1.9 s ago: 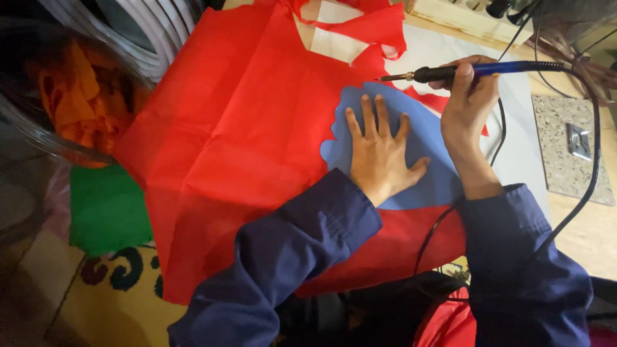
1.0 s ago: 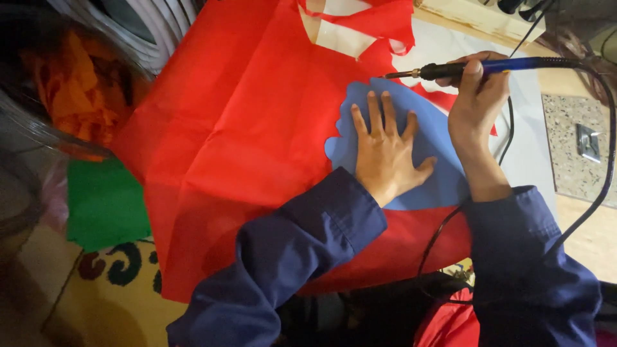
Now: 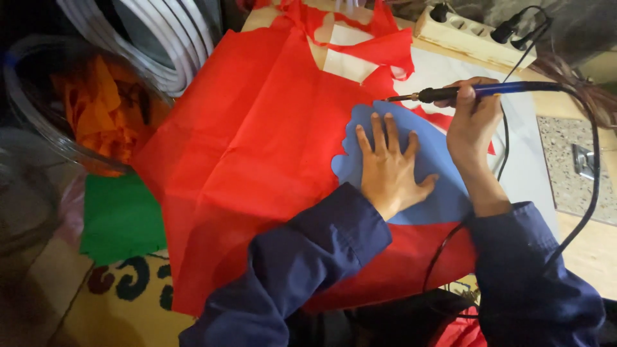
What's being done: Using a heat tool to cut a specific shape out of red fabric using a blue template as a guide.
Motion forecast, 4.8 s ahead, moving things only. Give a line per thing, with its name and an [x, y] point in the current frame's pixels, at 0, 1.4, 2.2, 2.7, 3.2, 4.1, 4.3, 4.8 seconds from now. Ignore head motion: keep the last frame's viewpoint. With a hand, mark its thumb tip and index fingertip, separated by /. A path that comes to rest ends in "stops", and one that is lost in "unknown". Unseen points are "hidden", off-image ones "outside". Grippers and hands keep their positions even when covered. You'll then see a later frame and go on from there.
blue and black soldering iron: [457, 93] [475, 94] [487, 98] [496, 101] [503, 102] [487, 104] [501, 104] [466, 93]
right hand: [470, 84]/[463, 87] [482, 85]/[477, 89] [494, 88]/[480, 95] [503, 91]/[488, 95] [510, 92]/[497, 99] [490, 96]/[483, 97] [504, 96]/[488, 96] [468, 85]/[463, 87]

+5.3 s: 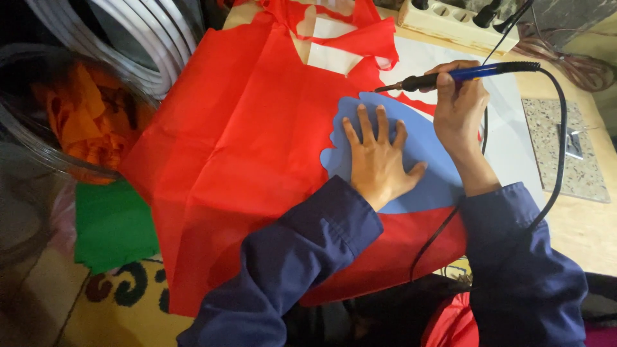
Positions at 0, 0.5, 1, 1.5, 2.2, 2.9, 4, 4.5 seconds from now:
blue and black soldering iron: [445, 77] [450, 78] [462, 81] [471, 84] [481, 87] [460, 92] [442, 85] [427, 81]
right hand: [445, 70]/[438, 72] [451, 70]/[442, 74] [464, 73]/[458, 75] [472, 74]/[462, 79] [481, 80]/[476, 80] [458, 86]/[455, 86] [439, 80]/[437, 80] [423, 76]/[420, 76]

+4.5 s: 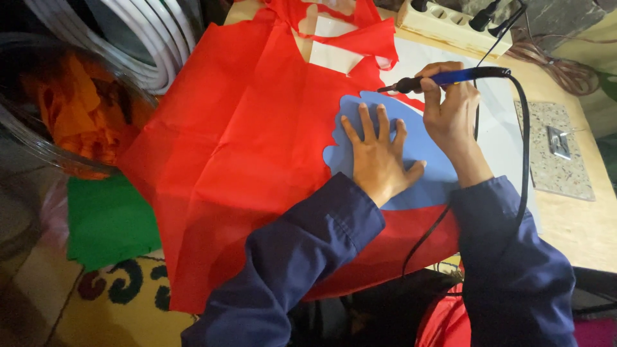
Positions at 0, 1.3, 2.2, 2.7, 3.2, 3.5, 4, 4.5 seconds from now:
blue and black soldering iron: [431, 81] [418, 82] [423, 85] [416, 84] [424, 82] [426, 82] [415, 84] [415, 88]
left hand: [424, 161]/[399, 119] [422, 165]/[399, 122] [423, 165]/[400, 123] [420, 164]/[399, 122] [414, 159]/[399, 123] stops
right hand: [428, 75]/[424, 75] [410, 78]/[414, 77] [419, 82]/[421, 80] [409, 81]/[413, 79] [420, 78]/[422, 76] [421, 79]/[424, 78] [409, 83]/[413, 80] [408, 87]/[412, 83]

